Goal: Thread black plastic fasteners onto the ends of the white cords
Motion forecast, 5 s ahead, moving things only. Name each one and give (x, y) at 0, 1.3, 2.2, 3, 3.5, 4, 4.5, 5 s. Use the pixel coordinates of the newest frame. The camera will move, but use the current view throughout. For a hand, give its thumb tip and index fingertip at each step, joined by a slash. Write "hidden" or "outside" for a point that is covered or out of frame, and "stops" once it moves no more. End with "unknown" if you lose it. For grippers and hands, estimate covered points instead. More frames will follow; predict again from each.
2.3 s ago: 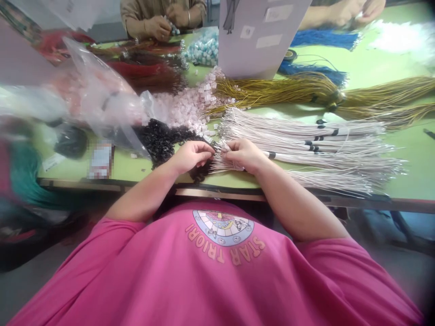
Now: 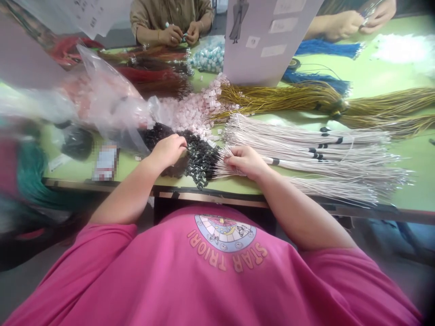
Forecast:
small black plastic fastener: hidden hidden hidden (193, 146) (218, 157) (218, 157) (218, 159) (220, 161)
left hand: (186, 149)/(187, 148) (218, 160)/(217, 157) (218, 164)/(220, 163) (193, 151)/(194, 148) (217, 160)/(218, 157) (218, 159)/(219, 156) (217, 161)/(219, 159) (218, 162)/(220, 160)

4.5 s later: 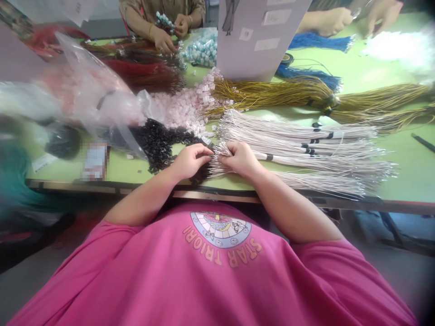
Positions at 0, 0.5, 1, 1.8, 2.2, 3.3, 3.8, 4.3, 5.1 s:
small black plastic fastener: hidden hidden hidden hidden (178, 145) (212, 158) (214, 160) (215, 160) hidden
left hand: (211, 158)/(213, 156) (212, 159)/(214, 157) (209, 160)/(211, 158) (178, 145)/(179, 143) (178, 149)/(179, 145) (212, 160)/(211, 157) (211, 162)/(213, 160) (212, 163)/(214, 161) (182, 145)/(182, 143)

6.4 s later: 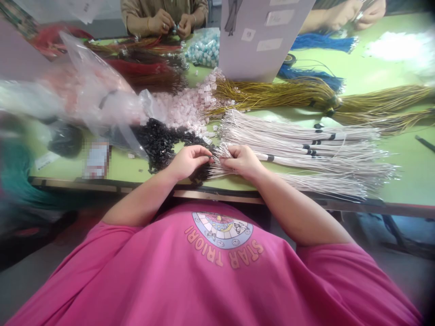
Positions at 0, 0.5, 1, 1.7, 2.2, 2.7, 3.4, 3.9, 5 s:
small black plastic fastener: hidden hidden hidden (205, 159) (211, 157) (215, 160) hidden hidden hidden
small black plastic fastener: hidden hidden hidden hidden hidden hidden hidden (179, 150) (210, 156)
left hand: (212, 159)/(211, 156) (215, 162)/(215, 160) (199, 157)/(201, 153) (204, 162)/(203, 156) (213, 160)/(210, 156) (215, 163)/(213, 159) (180, 150)/(184, 149) (175, 153)/(181, 150) (211, 159)/(209, 154)

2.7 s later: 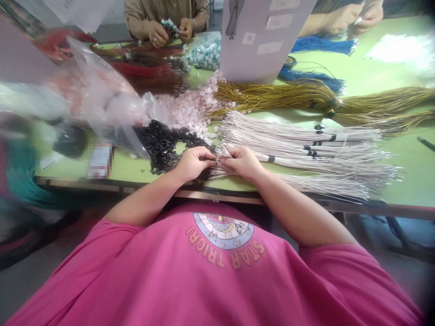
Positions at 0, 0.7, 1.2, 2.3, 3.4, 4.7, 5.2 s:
small black plastic fastener: hidden hidden (181, 151) (211, 156) hidden (213, 158) (217, 161)
left hand: (216, 163)/(214, 160) (182, 151)/(186, 150) (176, 153)/(182, 150) (213, 159)/(210, 155) (203, 184)/(199, 181) (211, 158)/(213, 156) (215, 163)/(217, 161)

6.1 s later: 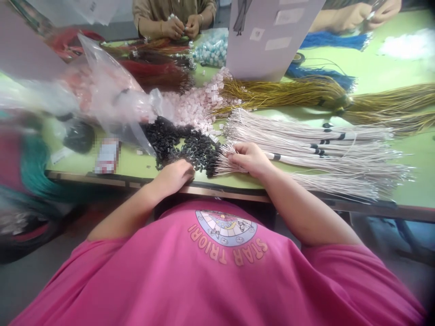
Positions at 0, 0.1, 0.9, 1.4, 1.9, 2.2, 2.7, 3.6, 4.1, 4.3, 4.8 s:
small black plastic fastener: hidden hidden hidden hidden hidden hidden hidden hidden (175, 145) (183, 146) (220, 157)
left hand: (191, 174)/(193, 173) (194, 172)/(194, 169) (219, 156)/(219, 152) (220, 157)/(221, 154) (220, 159)/(223, 157) (222, 160)/(224, 158) (174, 148)/(176, 147) (176, 151)/(174, 150) (177, 149)/(177, 147) (184, 150)/(185, 147) (220, 159)/(221, 156)

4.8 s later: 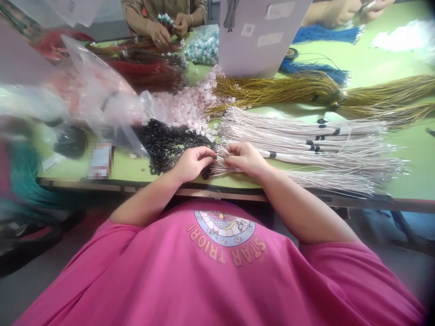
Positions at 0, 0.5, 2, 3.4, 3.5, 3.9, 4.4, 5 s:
right hand: (225, 159)/(226, 162) (224, 159)/(223, 163) (226, 160)/(227, 162) (226, 154)/(233, 158) (226, 154)/(236, 158) (226, 157)/(235, 160) (225, 159)/(233, 163) (224, 158)/(229, 164)

